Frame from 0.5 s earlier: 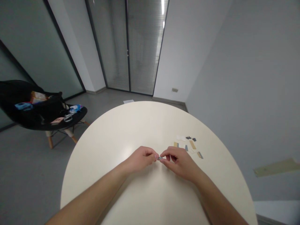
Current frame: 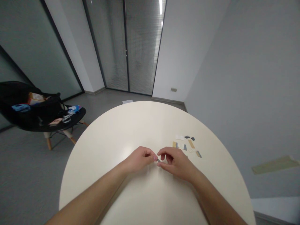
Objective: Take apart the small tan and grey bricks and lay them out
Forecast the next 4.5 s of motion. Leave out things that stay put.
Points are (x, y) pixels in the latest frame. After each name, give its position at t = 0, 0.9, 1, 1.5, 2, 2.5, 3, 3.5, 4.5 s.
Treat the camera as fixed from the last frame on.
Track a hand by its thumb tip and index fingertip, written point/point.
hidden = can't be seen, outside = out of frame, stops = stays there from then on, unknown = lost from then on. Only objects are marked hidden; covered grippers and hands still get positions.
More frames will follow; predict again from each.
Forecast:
small grey brick: (158, 161) (186, 149) (190, 152) (189, 156) (188, 155) (188, 156) stops
left hand: (158, 157)/(155, 164) (157, 157)/(157, 161) (156, 157)/(157, 160) (155, 156)/(157, 160) (155, 157)/(156, 161) (156, 157)/(156, 161) (156, 158)/(156, 161) (155, 155)/(154, 159) (125, 205)/(131, 178)
right hand: (160, 163)/(159, 158) (188, 150)/(187, 152) (192, 153)/(191, 155) (191, 156)/(194, 161) (188, 153)/(194, 161) (187, 156)/(189, 157) (187, 156)/(190, 157) (186, 147)/(187, 150) (194, 216)/(188, 188)

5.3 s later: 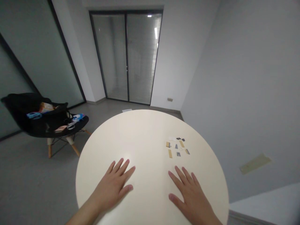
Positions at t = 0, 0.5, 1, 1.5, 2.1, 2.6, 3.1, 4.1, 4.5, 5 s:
bunch of small tan, grey and white bricks: (177, 148) (177, 148) (177, 148) (175, 148) (142, 151) (146, 149) (142, 147) stops

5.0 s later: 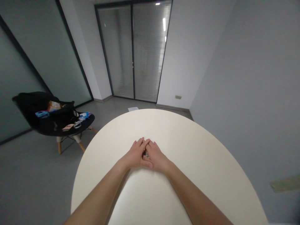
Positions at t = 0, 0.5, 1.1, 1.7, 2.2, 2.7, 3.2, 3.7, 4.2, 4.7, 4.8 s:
bunch of small tan, grey and white bricks: (147, 154) (151, 152) (140, 149) (126, 158) (128, 159) (130, 148) (127, 152) (129, 151) (128, 150) (136, 151) (135, 150)
left hand: (152, 167)/(148, 139) (155, 160)/(154, 148) (146, 153)/(147, 146) (121, 154)/(122, 142) (131, 175)/(133, 149) (134, 145)/(135, 144) (130, 165)/(134, 146) (135, 153)/(134, 143) (125, 155)/(125, 141) (142, 158)/(145, 146) (141, 153)/(142, 144)
right hand: (142, 156)/(141, 142) (160, 137)/(157, 136) (159, 139)/(156, 138) (158, 140)/(156, 139) (157, 141)/(155, 140) (158, 141)/(155, 139) (157, 140)/(155, 139) (157, 141)/(154, 139) (150, 146)/(146, 139) (152, 144)/(151, 137) (152, 144)/(151, 137)

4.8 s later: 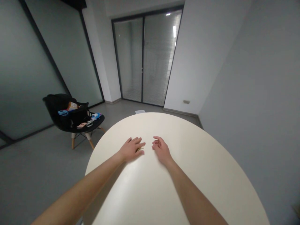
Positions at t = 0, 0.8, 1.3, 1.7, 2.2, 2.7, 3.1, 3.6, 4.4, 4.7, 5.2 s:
bunch of small tan, grey and white bricks: (138, 149) (131, 146) (133, 146) (133, 146) (133, 146) (134, 146) (134, 146) (134, 146) (133, 146) (133, 146) (128, 146)
left hand: (143, 153)/(146, 145) (142, 152)/(144, 145) (132, 138)/(135, 135) (131, 140)/(135, 137) (138, 155)/(140, 141) (138, 149)/(140, 141) (139, 150)/(139, 138) (139, 151)/(139, 138) (139, 151)/(139, 138) (139, 151)/(139, 138) (136, 147)/(138, 139)

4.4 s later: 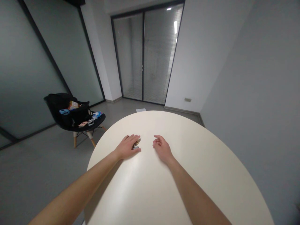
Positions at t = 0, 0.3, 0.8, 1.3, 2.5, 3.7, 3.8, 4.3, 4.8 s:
bunch of small tan, grey and white bricks: (135, 145) (134, 145) (128, 144) stops
left hand: (140, 149)/(140, 136) (140, 149)/(140, 137) (138, 145)/(139, 137) (136, 144)/(136, 136) (138, 153)/(138, 139) unknown
right hand: (155, 144)/(154, 137) (155, 144)/(154, 137) (155, 144)/(154, 137) (155, 144)/(154, 137) (188, 205)/(188, 182) unknown

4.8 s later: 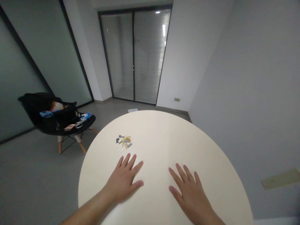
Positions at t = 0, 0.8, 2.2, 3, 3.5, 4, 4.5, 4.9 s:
bunch of small tan, grey and white bricks: (124, 142) (124, 142) (123, 142) (130, 146) (137, 153) (148, 167) (159, 177) (156, 173)

